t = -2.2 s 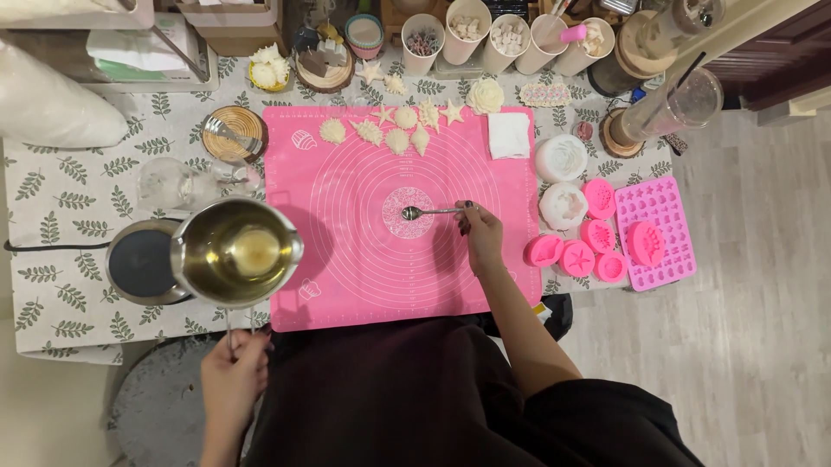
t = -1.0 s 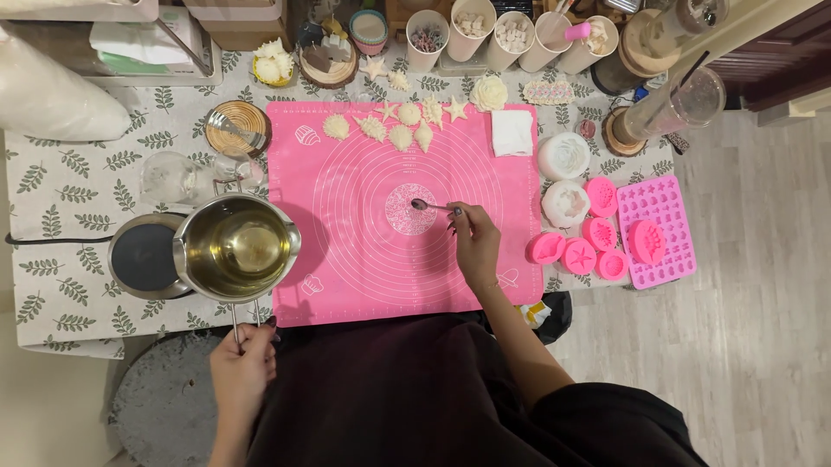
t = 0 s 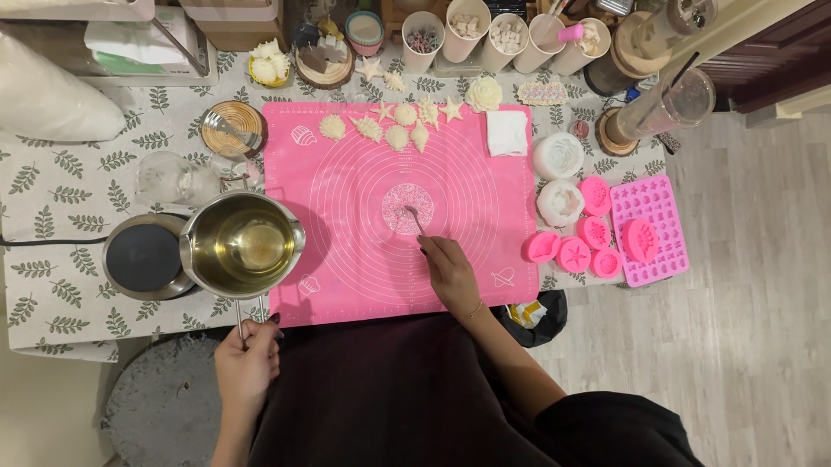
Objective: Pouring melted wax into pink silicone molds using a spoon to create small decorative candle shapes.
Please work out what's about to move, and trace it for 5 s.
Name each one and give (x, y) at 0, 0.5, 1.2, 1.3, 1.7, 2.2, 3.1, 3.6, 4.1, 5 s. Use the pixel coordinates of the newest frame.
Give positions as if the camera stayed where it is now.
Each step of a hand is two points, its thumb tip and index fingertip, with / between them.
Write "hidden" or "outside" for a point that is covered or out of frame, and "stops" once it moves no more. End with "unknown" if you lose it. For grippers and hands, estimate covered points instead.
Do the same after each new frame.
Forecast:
steel melting pot with wire handle: (241, 244) (244, 243) (252, 242) (255, 242) (190, 244) (118, 246) (164, 251) (139, 258) (108, 266) (108, 266)
small metal spoon: (419, 224) (421, 223) (441, 213) (427, 208) (159, 258) (48, 272) (176, 168) (171, 183) stops
left hand: (271, 323)/(267, 340) (272, 323)/(267, 340) (274, 326)/(270, 340) (272, 325)/(270, 340) (213, 329)/(213, 351) (126, 335)/(124, 359) (167, 342)/(167, 348) unknown
right hand: (427, 254)/(420, 235) (431, 255)/(425, 237) (478, 223)/(465, 216) (471, 218)/(458, 212) (206, 260)/(186, 248) (115, 290)/(71, 279) (202, 166)/(195, 159) (263, 186)/(282, 157) (547, 247)/(537, 253) (536, 257)/(568, 236)

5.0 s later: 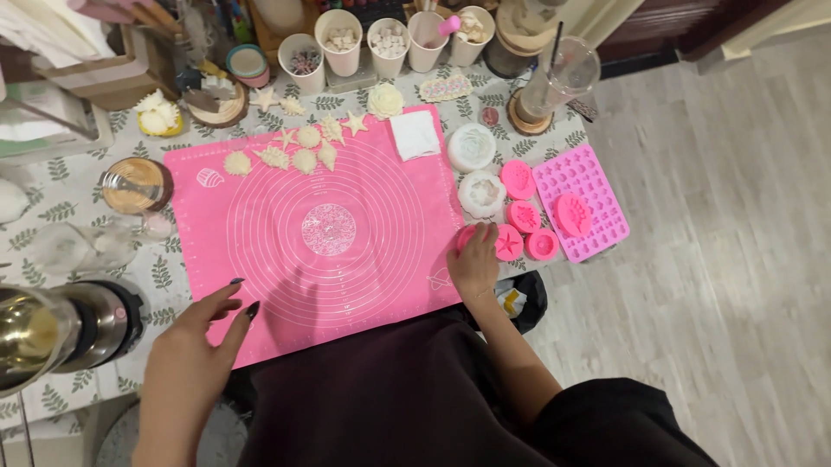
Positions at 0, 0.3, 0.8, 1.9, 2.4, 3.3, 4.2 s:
small pink oval conch mold: (467, 239) (465, 238) (411, 259) (204, 286) (187, 269) (191, 266) (196, 271)
left hand: (244, 316)/(233, 282) (257, 318)/(249, 290) (262, 334)/(257, 315) (182, 304)/(210, 311) (152, 414)/(159, 424) outside (66, 415)/(88, 400)
right hand: (454, 250)/(480, 224) (450, 251)/(481, 221) (394, 278)/(417, 236) (211, 310)/(201, 269) (208, 282)/(186, 248) (205, 283)/(198, 246) (212, 287)/(203, 251)

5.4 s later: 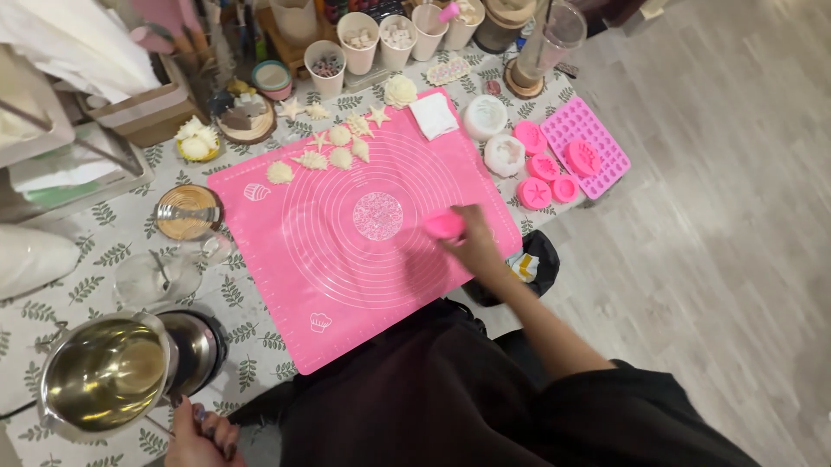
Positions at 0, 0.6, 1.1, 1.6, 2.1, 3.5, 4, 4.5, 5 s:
steel melting pot with wire handle: (106, 374) (173, 306) (273, 228) (311, 189) (341, 154) (354, 147) (358, 133) (334, 136) (349, 131)
small pink oval conch mold: (444, 226) (573, 139) (548, 130) (547, 122) stops
round pink starfish mold: (534, 193) (534, 193) (534, 193) (534, 193) (534, 193) (589, 133) (540, 238) (542, 234) (556, 227)
left hand: (180, 399)/(199, 412) (242, 377)/(240, 403) (346, 334)/(350, 343) (371, 292)/(380, 304) (386, 259)/(395, 280) (394, 252)/(401, 277) (392, 235)/(398, 259) (366, 241)/(367, 266) (375, 236)/(377, 260)
right hand: (439, 240)/(452, 206) (570, 159)/(578, 128) (546, 150)/(547, 117) (569, 144)/(569, 120) (563, 203)/(568, 175) (583, 155)/(593, 116) (533, 254)/(545, 222) (532, 250)/(547, 217) (567, 212)/(588, 189)

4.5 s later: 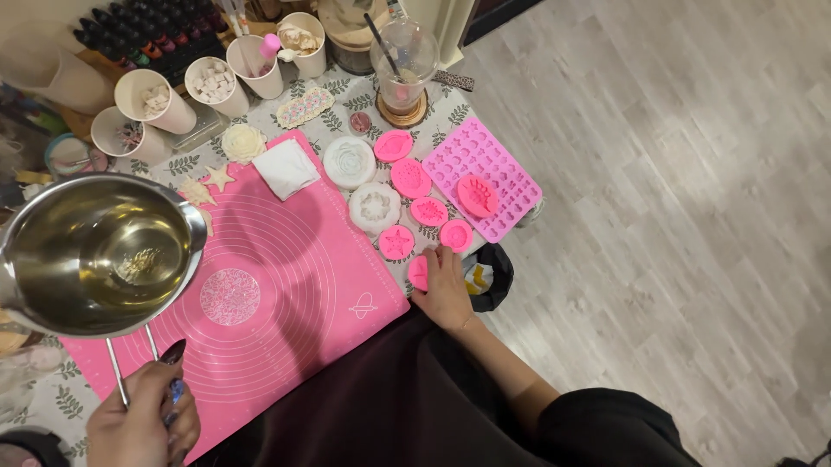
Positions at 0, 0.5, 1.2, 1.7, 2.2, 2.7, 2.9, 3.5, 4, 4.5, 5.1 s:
steel melting pot with wire handle: (101, 254) (125, 239) (162, 208) (176, 200) (166, 216) (136, 225) (115, 235) (102, 244) (75, 259) (55, 316) (12, 372)
large pink oval coral mold: (476, 195) (476, 195) (476, 195) (483, 194) (458, 132) (446, 141) (444, 139) (452, 122) stops
small round dusty-pink wax piece: (360, 122) (360, 122) (360, 122) (360, 122) (360, 122) (360, 122) (360, 122) (360, 122) (364, 120) (246, 142) (217, 153)
left hand: (174, 363)/(176, 396) (188, 352)/(191, 381) (224, 321)/(230, 346) (242, 314)/(249, 341) (240, 320)/(251, 350) (229, 326)/(242, 346) (218, 333)/(231, 347) (207, 338)/(225, 355) (193, 352)/(210, 368) (174, 390)/(196, 404) (156, 426)/(176, 427)
right hand: (414, 289)/(423, 250) (448, 237)/(465, 207) (517, 167)/(517, 169) (475, 212)/(487, 174) (446, 118)/(477, 118) (431, 136)/(435, 98) (427, 132)/(427, 88) (416, 135)/(424, 102) (379, 134)/(362, 115) (259, 157)/(251, 138) (241, 177)/(233, 151)

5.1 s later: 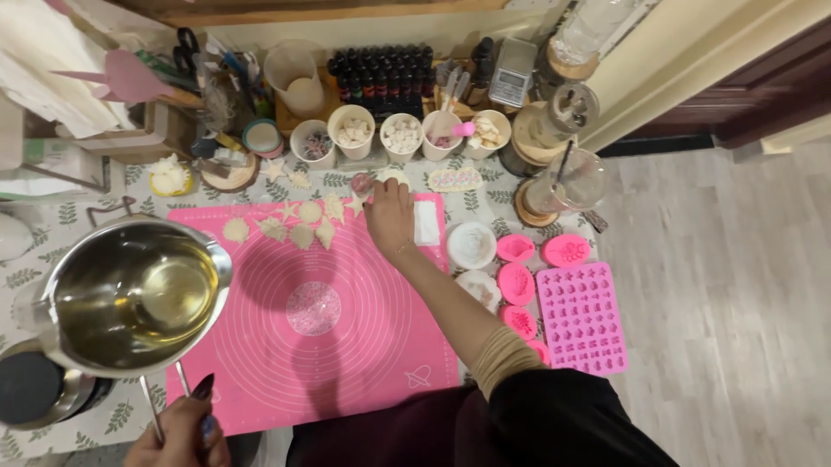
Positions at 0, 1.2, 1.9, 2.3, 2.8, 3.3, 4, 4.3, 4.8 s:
steel melting pot with wire handle: (132, 296) outside outside outside outside outside outside (83, 313) (371, 283)
small metal spoon: hidden hidden (74, 271) (74, 271) (74, 271) (86, 278) (125, 282) (394, 301) (556, 336)
small round dusty-pink wax piece: (362, 183) (340, 183) stops
left hand: (203, 402)/(215, 410) outside outside outside outside outside outside (96, 441)/(98, 459) (355, 377)/(342, 402)
right hand: (367, 209)/(374, 186) (290, 333)/(292, 318) (118, 386)/(127, 353) (113, 404)/(129, 359) (95, 412)/(121, 365) (58, 269)/(61, 243) (131, 292)/(123, 282) (428, 327)/(416, 316) (600, 379)/(588, 361)

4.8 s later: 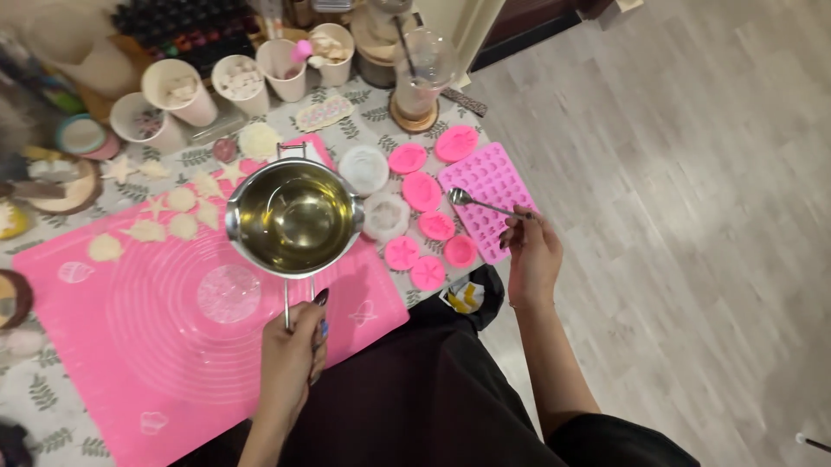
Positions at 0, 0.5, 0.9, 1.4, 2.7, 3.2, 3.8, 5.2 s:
steel melting pot with wire handle: (295, 217) (371, 182) (374, 177) (384, 171) (354, 169) (319, 173) (311, 165) (350, 159)
small metal spoon: (487, 205) (438, 171) (413, 175) (408, 181) (424, 164) (438, 159) (430, 157) (421, 154)
left hand: (317, 309)/(314, 335) (385, 258)/(391, 278) (394, 247)/(398, 272) (398, 242)/(400, 266) (382, 241)/(387, 258) (355, 249)/(361, 269) (351, 248)/(359, 264) (379, 235)/(384, 250)
right hand: (530, 218)/(516, 210) (487, 160)/(472, 155) (450, 159)/(436, 158) (447, 167)/(434, 165) (463, 150)/(448, 148) (476, 152)/(464, 147) (459, 158)/(450, 151) (461, 137)/(448, 136)

